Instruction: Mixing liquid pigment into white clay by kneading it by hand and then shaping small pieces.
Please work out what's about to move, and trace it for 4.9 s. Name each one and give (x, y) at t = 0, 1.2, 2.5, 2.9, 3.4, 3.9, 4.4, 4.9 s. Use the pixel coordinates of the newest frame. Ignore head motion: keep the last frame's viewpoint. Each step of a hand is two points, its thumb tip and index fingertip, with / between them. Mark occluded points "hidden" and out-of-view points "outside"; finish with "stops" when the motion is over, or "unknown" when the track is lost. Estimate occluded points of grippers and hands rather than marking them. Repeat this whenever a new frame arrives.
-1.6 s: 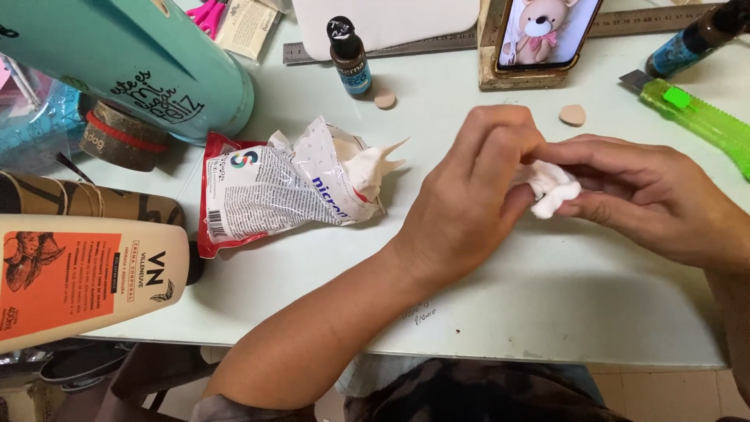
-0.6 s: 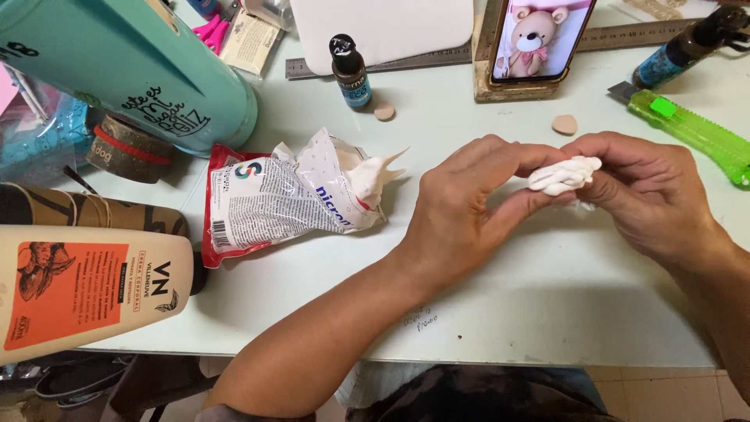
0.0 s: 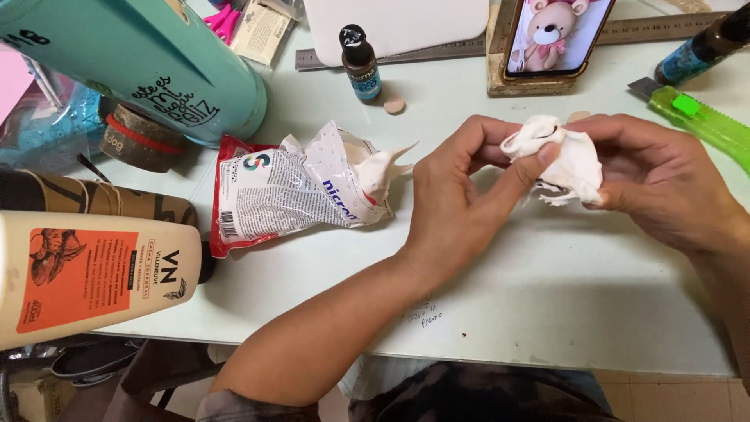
white clay lump: (555, 159) (573, 155) (594, 161) (561, 144) (555, 158) (574, 146) (568, 141) (575, 138)
left hand: (547, 156)/(533, 142) (562, 166)/(556, 154) (566, 168)/(571, 157) (528, 139)/(537, 129) (537, 152)/(543, 144) (543, 151)/(545, 137) (515, 141)/(517, 122) (546, 173)/(540, 127)
right hand: (590, 201)/(568, 131) (588, 162)/(587, 124) (615, 140)/(614, 134) (617, 134)/(584, 117) (568, 198)/(558, 153) (599, 145)/(594, 123) (642, 153)/(567, 109) (604, 155)/(607, 113)

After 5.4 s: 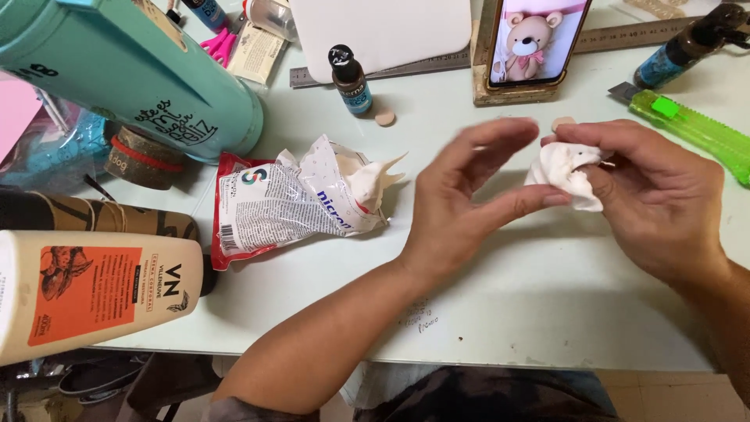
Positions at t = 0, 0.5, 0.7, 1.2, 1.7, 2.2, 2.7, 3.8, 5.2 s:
white clay lump: (568, 173) (550, 182) (549, 173) (561, 174) (551, 153) (562, 164) (573, 153) (592, 153) (534, 167)
left hand: (550, 206)/(526, 130) (529, 181)/(545, 160) (526, 183)/(547, 153) (539, 203)/(555, 150) (538, 178)/(538, 142) (528, 181)/(541, 159) (553, 188)/(551, 142) (554, 194)/(564, 160) (527, 178)/(523, 148)
right hand: (581, 168)/(571, 125) (547, 209)/(547, 151) (557, 192)/(559, 150) (576, 163)/(573, 145) (587, 188)/(562, 131) (569, 166)/(569, 139) (586, 158)/(582, 124) (599, 142)/(597, 130) (547, 198)/(535, 148)

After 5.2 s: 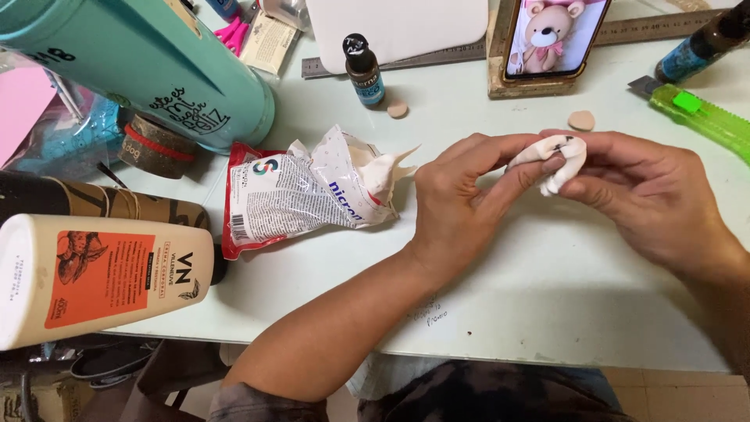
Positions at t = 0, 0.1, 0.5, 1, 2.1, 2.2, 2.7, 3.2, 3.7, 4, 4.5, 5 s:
white clay lump: (553, 158) (557, 153) (580, 159) (571, 160) (591, 144) (582, 143) (558, 155) (550, 163) (578, 140) (599, 148) (557, 137) (570, 155)
left hand: (547, 168)/(543, 137) (548, 170)/(547, 130) (584, 206)/(568, 134) (572, 201)/(565, 135) (571, 192)/(575, 126) (565, 182)/(564, 122) (540, 163)/(556, 130) (566, 185)/(555, 133) (554, 172)/(561, 114) (583, 199)/(586, 135) (555, 168)/(548, 119) (547, 167)/(568, 132)
right hand: (564, 191)/(554, 139) (567, 179)/(563, 135) (591, 151)/(583, 132) (587, 169)/(559, 151) (612, 137)/(596, 119) (604, 145)/(579, 120) (575, 182)/(577, 137) (574, 168)/(566, 131) (588, 170)/(576, 121) (609, 146)/(603, 122) (586, 178)/(562, 136) (571, 183)/(565, 133)

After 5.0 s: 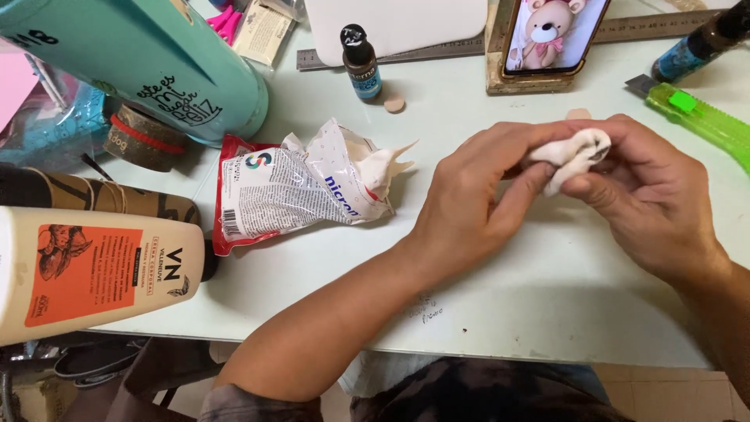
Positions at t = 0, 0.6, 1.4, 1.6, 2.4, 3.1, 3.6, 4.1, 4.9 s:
white clay lump: (570, 155) (590, 146) (582, 140) (568, 159) (556, 160) (581, 139) (572, 147) (562, 157) (552, 161)
left hand: (547, 166)/(568, 131) (572, 184)/(580, 129) (545, 174)/(567, 112) (588, 208)/(571, 134) (525, 154)/(540, 122) (570, 185)/(560, 114) (558, 166)/(557, 128) (535, 150)/(551, 137) (535, 146)/(526, 157)
right hand: (569, 183)/(564, 132) (592, 158)/(575, 134) (591, 153)/(585, 116) (587, 156)/(581, 134) (583, 178)/(552, 124) (594, 130)/(588, 113) (595, 168)/(559, 120) (557, 166)/(559, 127) (556, 202)/(558, 119)

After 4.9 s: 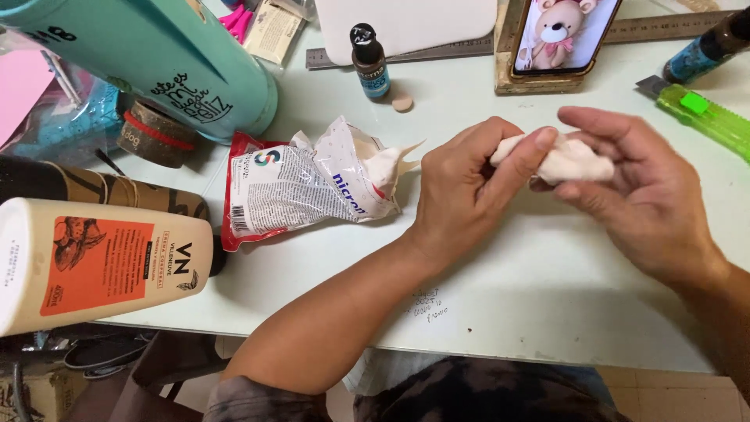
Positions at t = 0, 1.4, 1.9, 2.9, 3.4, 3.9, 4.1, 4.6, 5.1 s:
white clay lump: (557, 159) (567, 178) (554, 132) (618, 180) (585, 168) (556, 156) (561, 154) (562, 166) (547, 156)
flat beige clay disc: (587, 115) (587, 115) (587, 115) (587, 115) (588, 125) (589, 133) (594, 135) (612, 143) (586, 132)
left hand: (540, 144)/(530, 155) (558, 178)/(571, 142) (517, 129)/(551, 132) (607, 230)/(581, 140) (484, 117)/(478, 189) (513, 115)/(565, 96) (548, 146)/(566, 89) (572, 161)/(575, 154) (553, 149)/(560, 152)
right hand: (560, 201)/(563, 118) (602, 169)/(576, 131) (552, 165)/(581, 107) (655, 111)/(622, 168) (623, 145)/(574, 125) (587, 145)/(590, 115) (587, 131)/(609, 121) (632, 141)/(627, 130) (608, 133)/(581, 133)

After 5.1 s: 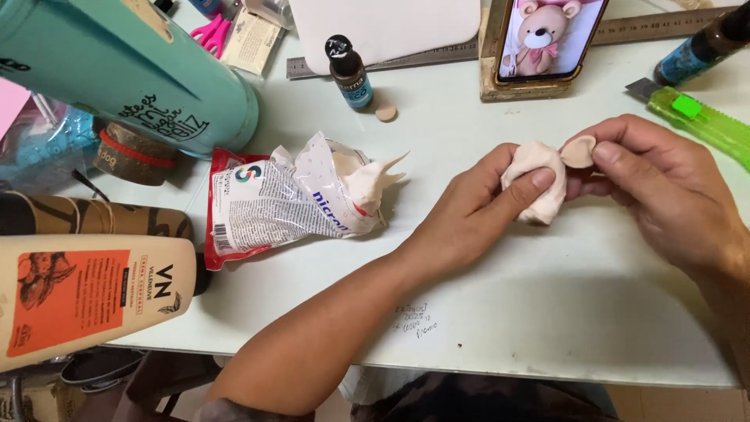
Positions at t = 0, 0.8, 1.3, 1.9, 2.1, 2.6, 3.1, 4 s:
white clay lump: (536, 181) (531, 181) (534, 183) (544, 199) (548, 200) (551, 193) (559, 212) (553, 215)
flat beige clay disc: (578, 151) hidden hidden hidden hidden hidden (566, 189) (569, 185)
left hand: (542, 175)/(550, 174) (539, 180)/(543, 143) (550, 188)/(542, 121) (539, 173)/(551, 181) (534, 170)/(550, 188) (517, 161)/(537, 182) (532, 185)/(562, 188) (529, 172)/(560, 192)
right hand: (600, 151)/(573, 150) (606, 146)/(572, 160) (559, 196)/(572, 146) (566, 184)/(570, 176) (580, 172)/(573, 180) (661, 150)/(598, 105) (586, 207)/(598, 159) (584, 199)/(582, 170)

